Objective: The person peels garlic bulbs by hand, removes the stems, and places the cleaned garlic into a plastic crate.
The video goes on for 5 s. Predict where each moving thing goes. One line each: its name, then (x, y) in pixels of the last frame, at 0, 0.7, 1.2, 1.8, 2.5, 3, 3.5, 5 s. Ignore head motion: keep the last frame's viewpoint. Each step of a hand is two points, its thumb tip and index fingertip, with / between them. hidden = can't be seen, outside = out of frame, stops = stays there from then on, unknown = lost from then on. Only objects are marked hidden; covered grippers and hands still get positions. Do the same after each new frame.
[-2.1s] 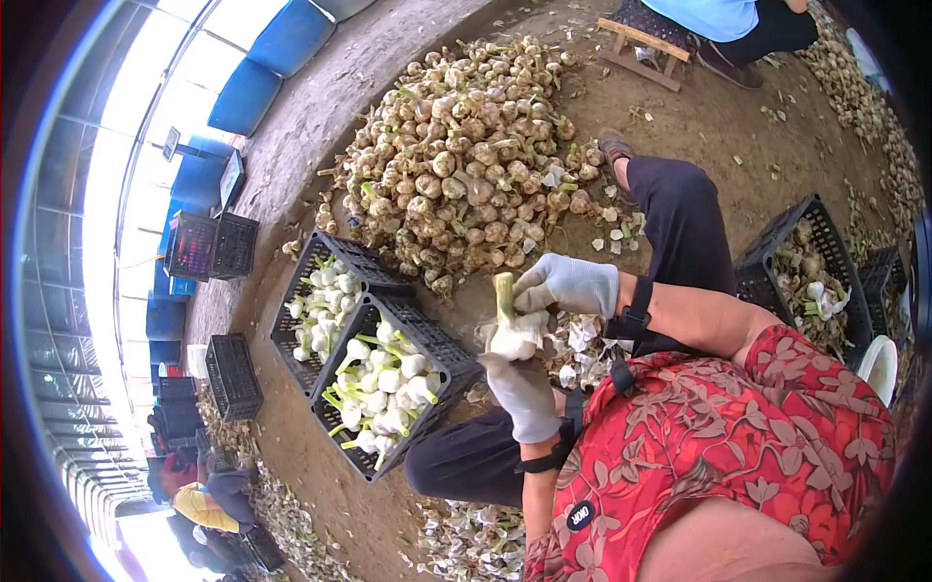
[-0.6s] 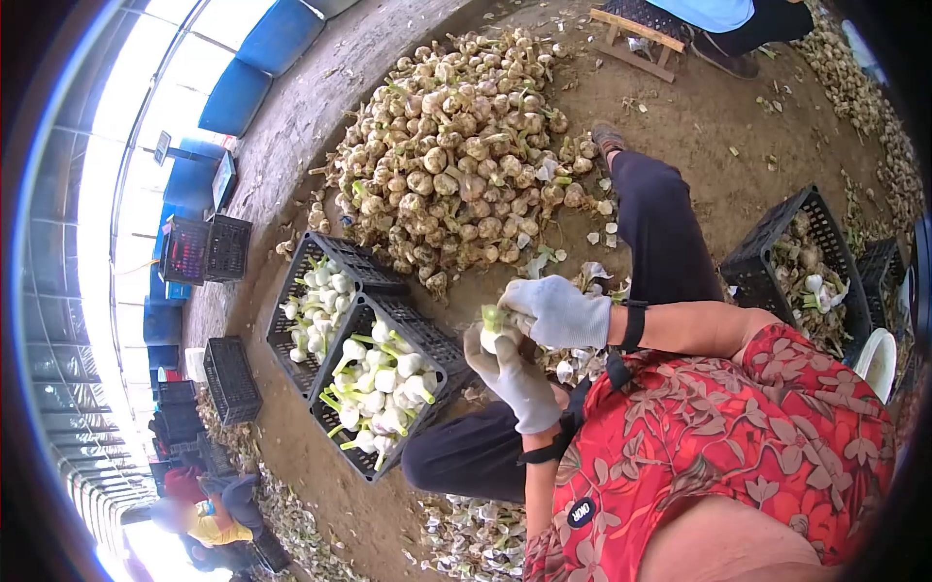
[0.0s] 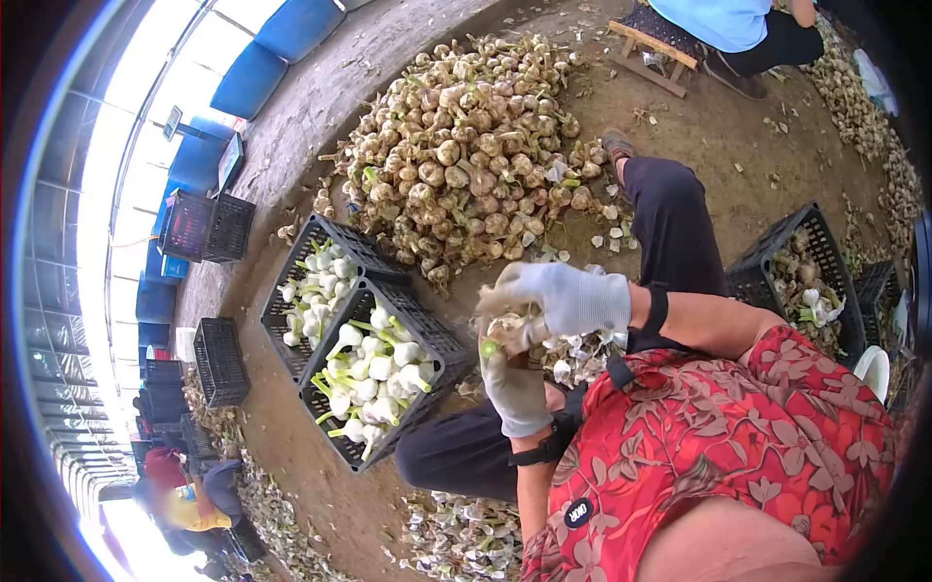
garlic bulb with green stem: (504, 335) (531, 330) (507, 326) (520, 309) (516, 323) (491, 340) (482, 344) (436, 342)
left hand: (489, 349)/(489, 319) (531, 354)/(501, 314) (514, 348)/(486, 315) (501, 327)/(518, 301) (500, 318)/(520, 302) (457, 338)/(495, 313) (452, 340)/(472, 319) (454, 312)/(432, 287)
right hand: (523, 334)/(486, 305) (521, 239)/(514, 247) (534, 321)/(498, 300) (540, 307)/(536, 304) (543, 325)/(528, 320) (610, 349)/(582, 339) (564, 354)/(554, 347) (491, 299)/(463, 284)

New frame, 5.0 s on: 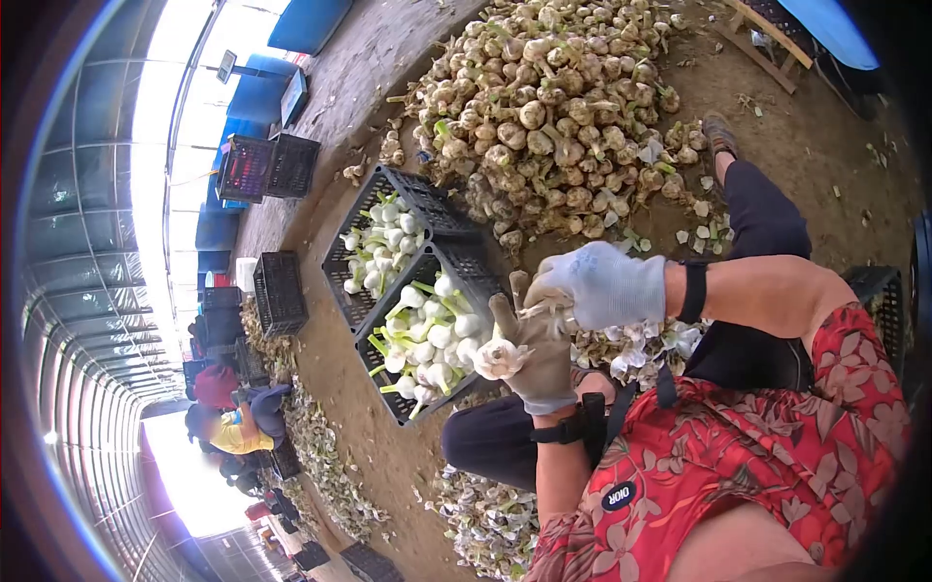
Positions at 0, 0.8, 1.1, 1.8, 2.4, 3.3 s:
garlic bulb with green stem: (498, 358) (539, 326) (547, 317) (530, 315) (513, 329) (545, 324)
left hand: (521, 331)/(501, 294) (549, 315)/(525, 298) (514, 332)/(527, 285) (519, 338)/(492, 307) (487, 334)/(519, 305) (516, 317)/(545, 297)
right hand: (562, 327)/(535, 305) (553, 302)/(546, 294) (546, 319)/(537, 278) (558, 306)/(539, 290) (570, 264)/(555, 252) (566, 335)/(554, 330)

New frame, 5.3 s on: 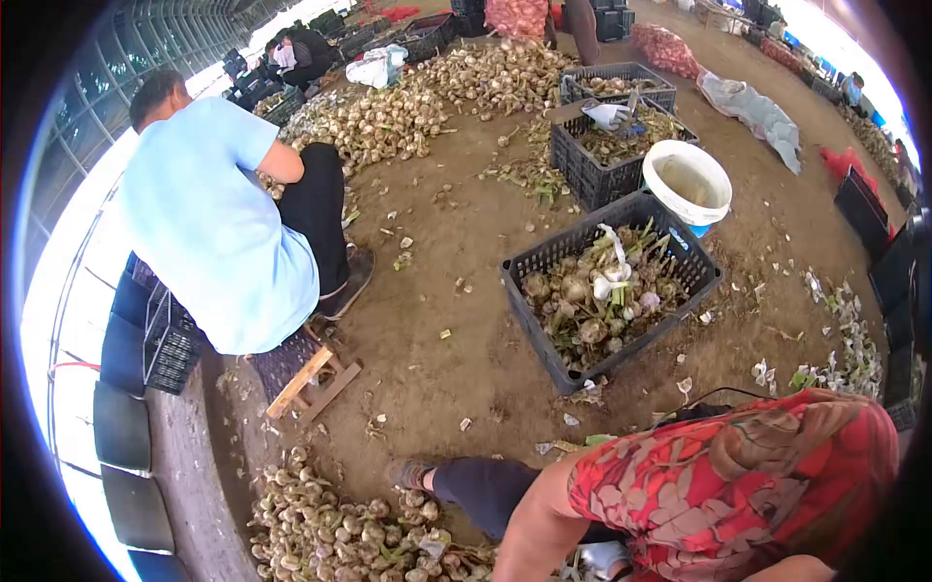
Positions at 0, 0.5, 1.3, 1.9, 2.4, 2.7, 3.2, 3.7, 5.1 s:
left hand: (465, 505)/(442, 499) (523, 562)/(495, 560) outside outside outside outside outside stops
right hand: outside outside outside outside outside outside/(507, 576) outside outside outside

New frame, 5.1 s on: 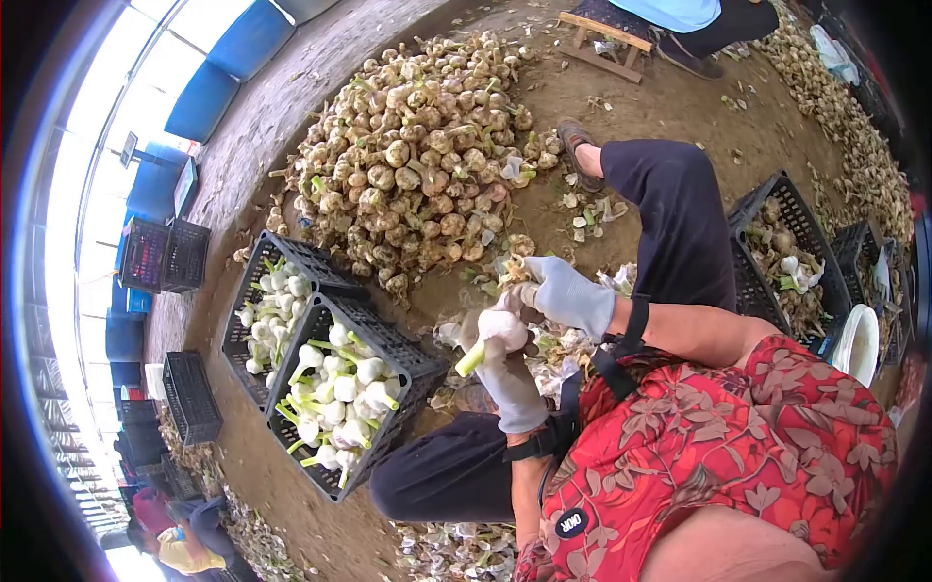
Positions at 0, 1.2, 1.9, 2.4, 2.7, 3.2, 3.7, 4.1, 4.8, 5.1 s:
garlic bulb with green stem: (501, 330) (482, 354) hidden hidden hidden hidden hidden hidden hidden hidden
garlic bulb with green stem: hidden hidden (434, 182) (446, 200) (447, 288) (469, 329) (480, 338) (507, 346) (475, 346) (497, 345)
left hand: (489, 339)/(479, 312) (461, 359)/(471, 344) (450, 176)/(416, 185) (454, 208)/(431, 216) (473, 278)/(416, 283) (501, 332)/(438, 319) (444, 349)/(470, 317) (472, 350)/(505, 325) (455, 356)/(448, 325) (459, 361)/(464, 316)
right hand: (513, 290)/(512, 291) (509, 282)/(507, 272) (481, 222)/(476, 214) (473, 205)/(475, 196) (423, 268)/(435, 267) (473, 294)/(452, 293) (495, 325)/(480, 323) (534, 251)/(526, 238) (505, 337)/(502, 322) (514, 287)/(522, 271)

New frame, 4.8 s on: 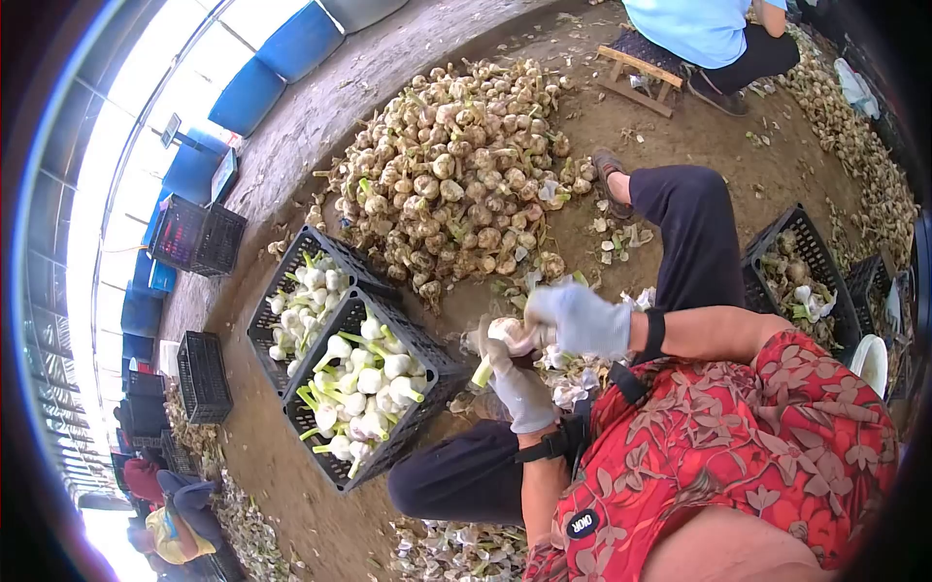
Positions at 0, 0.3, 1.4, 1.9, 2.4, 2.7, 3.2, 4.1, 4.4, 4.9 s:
garlic bulb with green stem: (508, 338) (527, 340) hidden hidden hidden hidden hidden hidden hidden hidden
garlic bulb with green stem: (550, 265) (550, 265) (550, 265) (534, 282) (513, 304) (523, 332) (519, 329) (503, 338) (498, 330) (522, 339)
left hand: (489, 345)/(485, 318) (494, 347)/(501, 310) (432, 298)/(440, 299) (571, 263)/(558, 252) (541, 278)/(496, 260) (539, 310)/(515, 291) (542, 320)/(505, 301) (473, 330)/(526, 300) (492, 333)/(492, 311) (527, 340)/(537, 322)
right hand: (536, 331)/(534, 317) (546, 291)/(554, 278) (536, 95)/(526, 98) (539, 115)/(531, 115) (512, 266)/(516, 254) (530, 288)/(523, 292) (522, 300)/(518, 286) (532, 313)/(530, 309) (527, 305)/(522, 301) (523, 275)/(525, 264)

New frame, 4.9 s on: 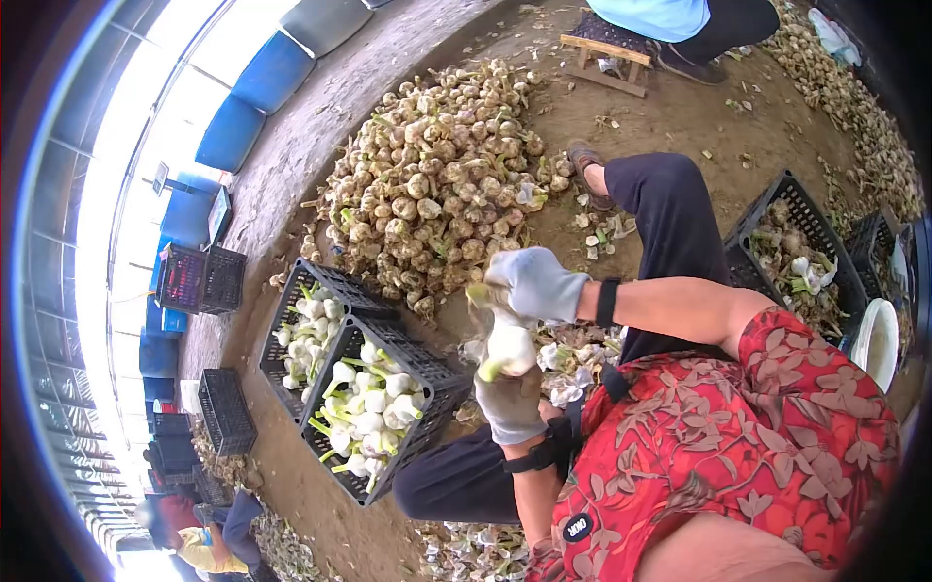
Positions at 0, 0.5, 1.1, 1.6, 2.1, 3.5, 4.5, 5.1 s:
garlic bulb with green stem: (510, 349) (507, 351) (520, 361) (495, 366) (489, 364) (493, 357) (465, 363) (418, 324)
left hand: (499, 358)/(508, 340) (479, 359)/(504, 329) (488, 350)/(513, 333) (470, 359)/(490, 343) (500, 359)/(487, 340) (506, 361)/(477, 351) (448, 376)/(466, 349) (430, 364)/(422, 338)
right hand: (488, 297)/(491, 284) (499, 257)/(490, 249) (532, 337)/(521, 325) (511, 310)/(515, 315) (491, 345)/(504, 331) (515, 344)/(513, 334) (511, 285)/(502, 280) (433, 302)/(446, 305)

